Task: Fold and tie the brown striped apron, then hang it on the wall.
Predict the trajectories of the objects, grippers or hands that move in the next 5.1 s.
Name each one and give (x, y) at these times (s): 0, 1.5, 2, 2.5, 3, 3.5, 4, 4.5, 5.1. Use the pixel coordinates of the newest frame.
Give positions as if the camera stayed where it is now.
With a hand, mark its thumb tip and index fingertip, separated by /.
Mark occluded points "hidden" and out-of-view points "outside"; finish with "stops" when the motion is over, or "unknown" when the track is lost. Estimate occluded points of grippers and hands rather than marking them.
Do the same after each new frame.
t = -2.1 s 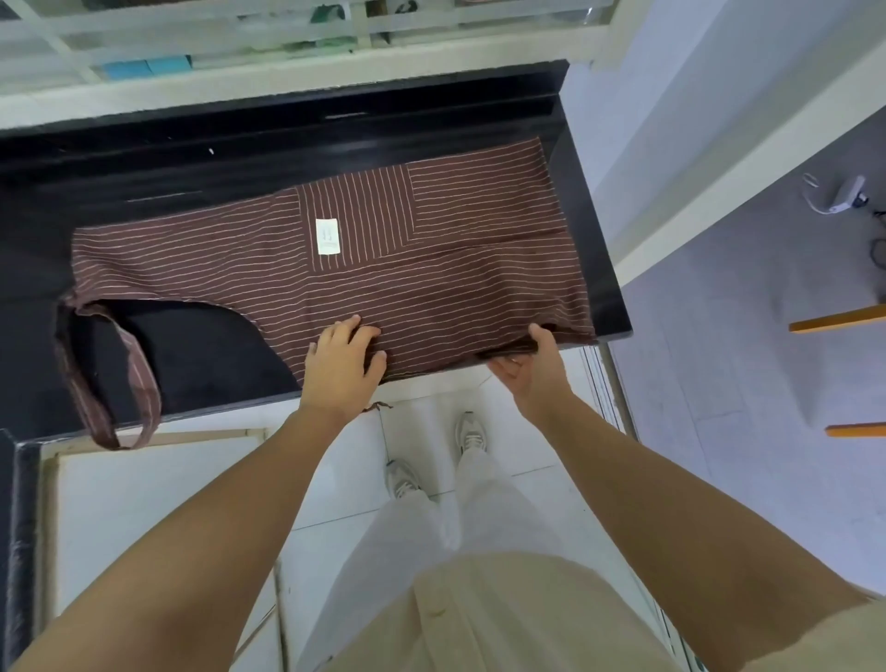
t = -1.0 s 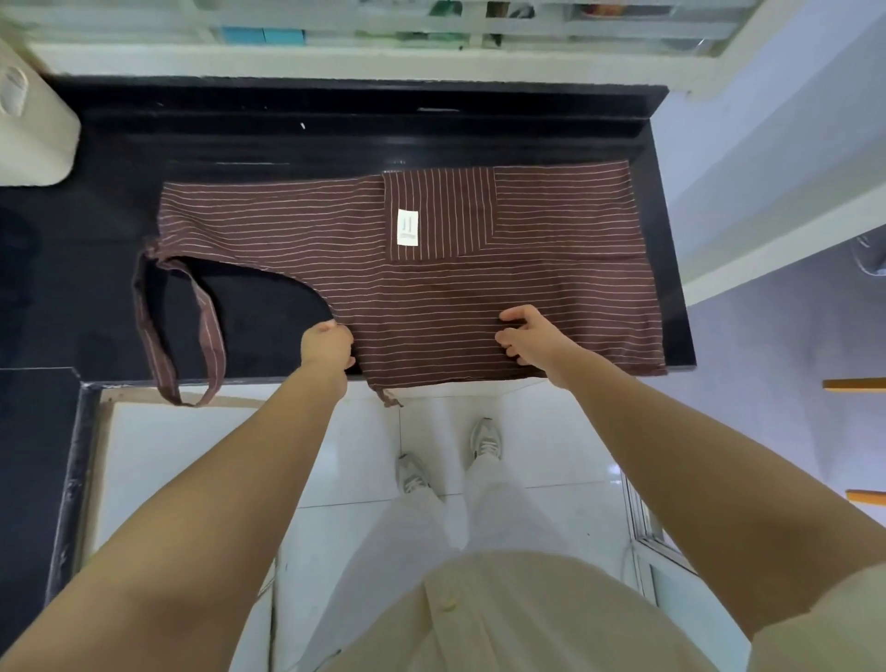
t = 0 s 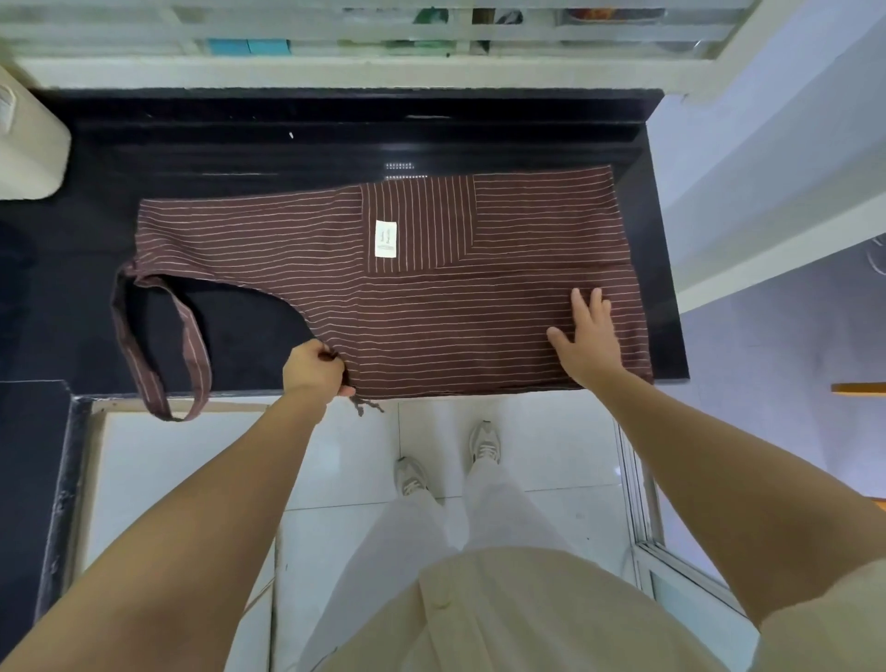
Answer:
brown striped apron: (415, 284) (422, 269) (425, 273) (425, 276) (418, 271) (425, 262) (433, 258) (422, 267) (413, 270)
left hand: (329, 361)/(340, 358) (455, 360)/(455, 347) (444, 351)/(442, 348) (467, 357)/(448, 361) (527, 324)/(505, 301) (538, 297)/(509, 291) (518, 269)/(499, 244) (482, 298)/(451, 267) (462, 326)/(393, 292)
right hand: (550, 324)/(577, 289) (615, 338)/(610, 335) (615, 341)/(616, 341) (635, 341)/(664, 325) (615, 258)/(621, 269) (588, 177)/(583, 175) (552, 232)/(567, 187) (516, 293)/(515, 257) (451, 268)/(441, 236)

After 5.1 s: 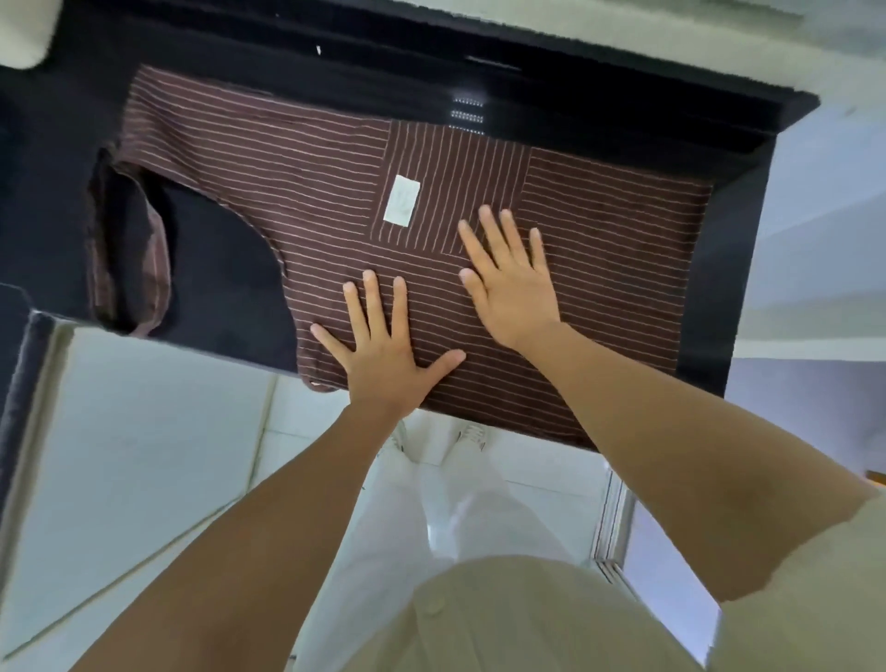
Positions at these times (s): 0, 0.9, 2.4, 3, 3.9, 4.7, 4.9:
brown striped apron: (422, 263) (389, 250) (461, 253) (469, 258) (583, 311) (506, 292) (502, 290)
left hand: (461, 346)/(394, 281) (163, 306)/(84, 280) (300, 210)/(271, 140) (335, 221)/(299, 136) (497, 227)/(484, 177) (463, 189)/(452, 142) (450, 161)/(418, 137)
right hand: (469, 271)/(469, 227) (252, 255)/(251, 221) (355, 116)/(404, 136) (496, 170)/(483, 183) (692, 256)/(708, 258) (601, 205)/(629, 192) (614, 201)/(636, 193)

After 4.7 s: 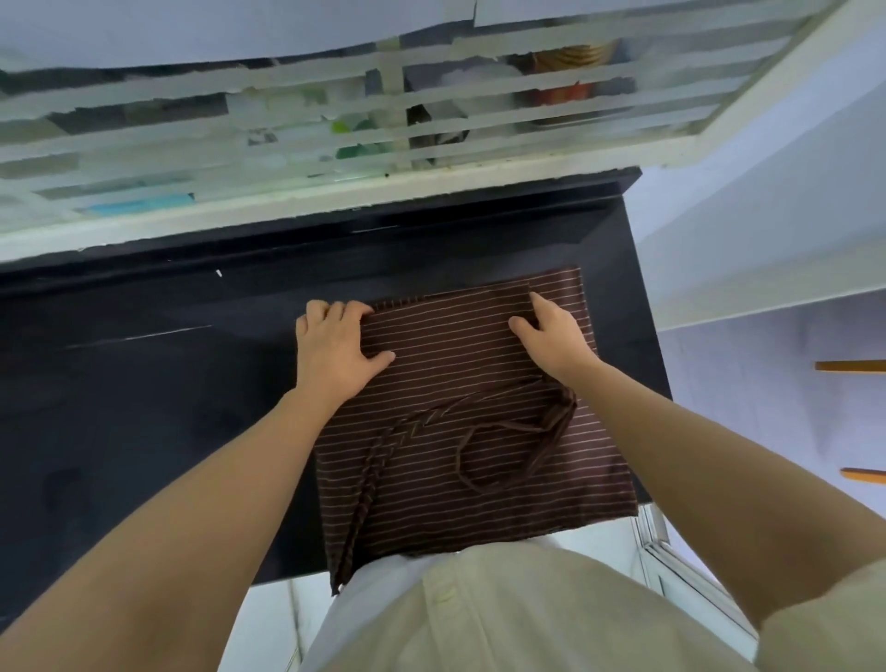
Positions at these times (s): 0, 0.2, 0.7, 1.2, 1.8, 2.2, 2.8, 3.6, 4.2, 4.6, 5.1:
brown striped apron: (468, 416) (464, 416) (476, 410) (480, 400) (474, 401) (484, 396) (475, 401) (477, 409) (485, 450) (484, 462) (498, 428)
left hand: (394, 346)/(368, 307) (375, 332)/(337, 316) (356, 319)/(335, 310) (346, 299)/(316, 296) (464, 354)/(445, 303) (532, 462)/(503, 386) (413, 379)/(415, 371) (378, 503)/(342, 474) (378, 582)/(384, 538) (373, 514)/(346, 492) (426, 465)/(413, 405)
right hand: (513, 314)/(530, 287) (521, 307)/(535, 285) (568, 280)/(564, 282) (572, 274)/(573, 282) (564, 339)/(568, 347) (584, 319)/(600, 298) (548, 351)/(542, 333) (511, 448)/(511, 395) (531, 544)/(525, 488) (492, 477)/(510, 422) (448, 424)/(455, 383)

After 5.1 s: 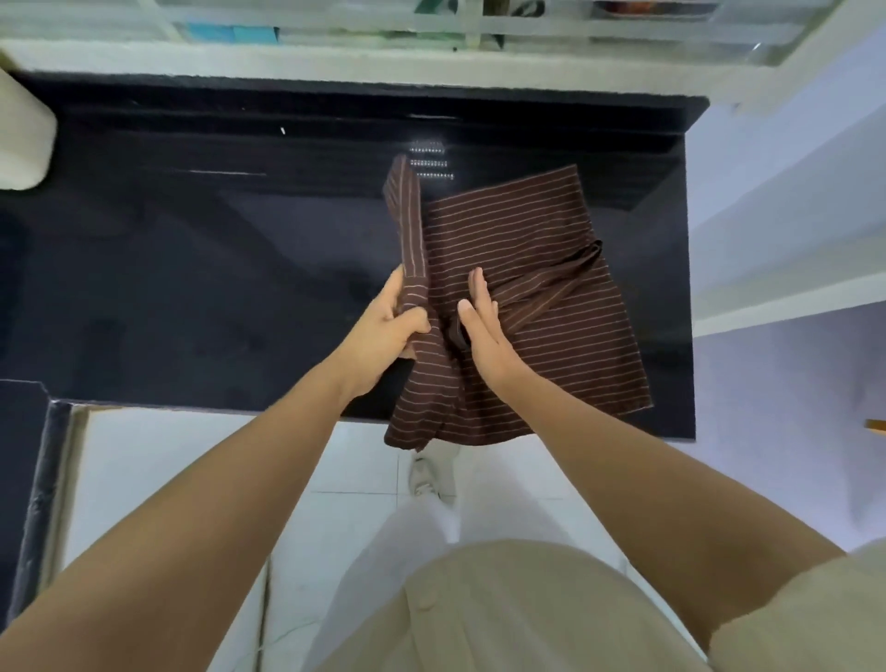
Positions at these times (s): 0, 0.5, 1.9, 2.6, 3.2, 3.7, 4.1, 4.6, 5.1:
brown striped apron: (505, 312) (537, 297) (502, 332) (476, 372) (473, 363) (466, 361) stops
left hand: (427, 319)/(429, 265) (581, 289)/(543, 245) (435, 278)/(436, 270) (380, 316)/(372, 310) (497, 372)/(492, 322) (489, 368)/(474, 316) (473, 361)/(458, 313) (411, 355)/(403, 314) (354, 353)/(320, 330)
right hand: (457, 297)/(473, 272) (601, 260)/(569, 292) (599, 325)/(600, 331) (593, 316)/(592, 325) (595, 298)/(610, 298) (599, 364)/(620, 331) (502, 354)/(510, 314) (449, 369)/(451, 327) (414, 350)/(435, 308)

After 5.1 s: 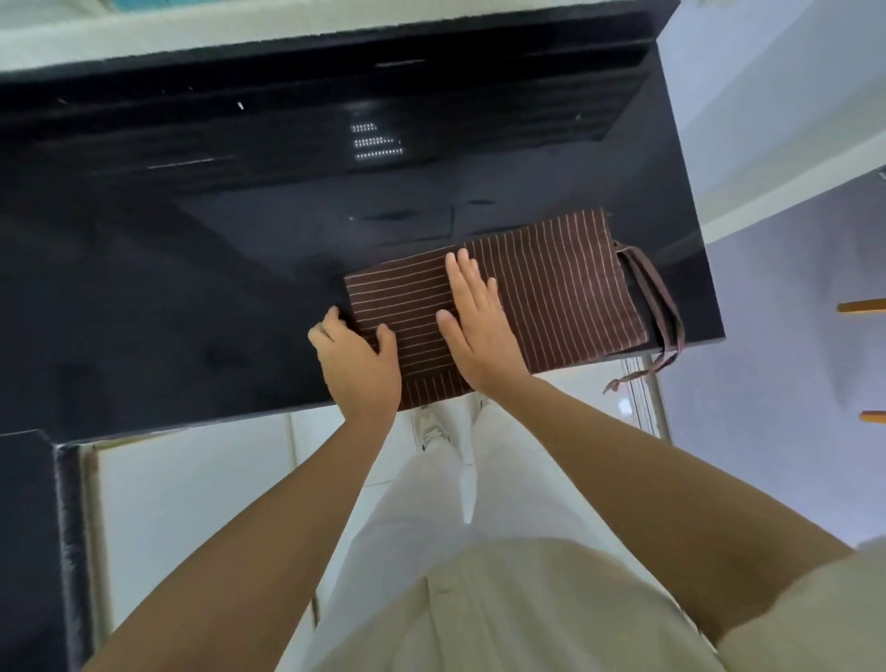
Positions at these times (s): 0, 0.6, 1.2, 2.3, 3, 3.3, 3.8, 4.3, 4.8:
brown striped apron: (496, 308) (500, 314) (550, 292) (482, 300) (492, 309) (492, 313) (491, 314) (493, 302) (484, 327)
left hand: (380, 323)/(339, 307) (447, 325)/(458, 320) (581, 278)/(580, 303) (451, 333)/(420, 324) (434, 334)/(421, 344) (436, 341)/(406, 338) (460, 379)/(473, 316) (447, 315)/(446, 300) (443, 320)/(419, 316)
right hand: (444, 306)/(455, 259) (431, 309)/(424, 278) (552, 376)/(536, 332) (531, 300)/(537, 314) (553, 313)/(552, 315) (553, 324)/(565, 320) (516, 371)/(510, 313) (531, 327)/(541, 308) (524, 306)/(556, 294)

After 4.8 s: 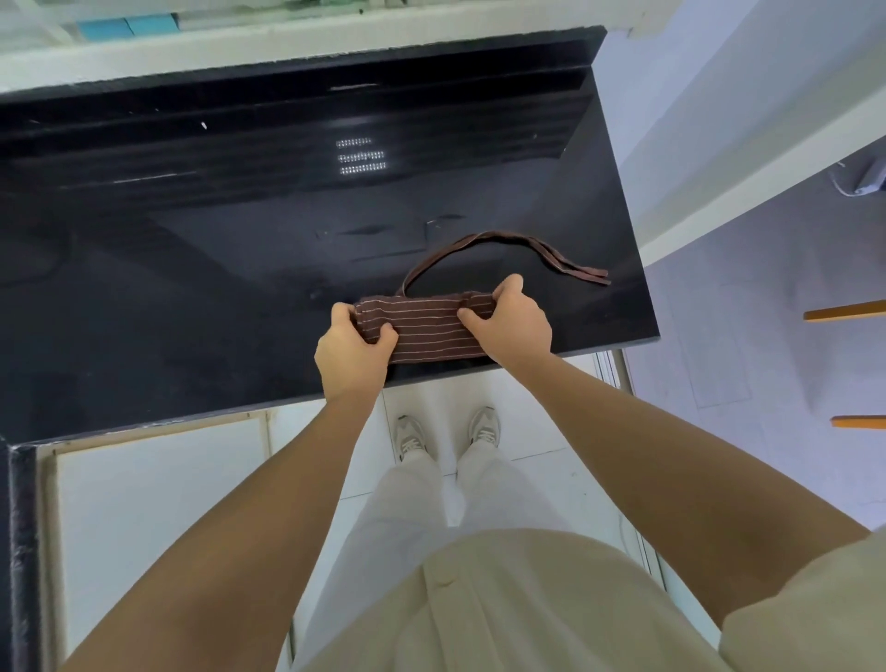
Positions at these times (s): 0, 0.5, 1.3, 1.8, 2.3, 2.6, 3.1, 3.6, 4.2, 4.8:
brown striped apron: (426, 327) (417, 371) (449, 445) (472, 584) (449, 582) (438, 554) (476, 530) (520, 536) (566, 538) (514, 575)
left hand: (385, 320)/(364, 317) (386, 353)/(349, 343) (464, 446)/(453, 430) (525, 653)/(499, 554) (490, 611)/(469, 545) (461, 538)/(438, 504) (498, 519)/(475, 501) (514, 519)/(540, 520) (535, 551)/(525, 582) (495, 531)/(499, 548)
right hand: (464, 307)/(496, 296) (424, 365)/(451, 343) (458, 455)/(455, 424) (510, 523)/(506, 529) (506, 521)/(524, 514) (513, 518)/(531, 530) (501, 533)/(489, 523) (537, 558)/(503, 530) (540, 509)/(542, 475) (551, 584)/(524, 575)

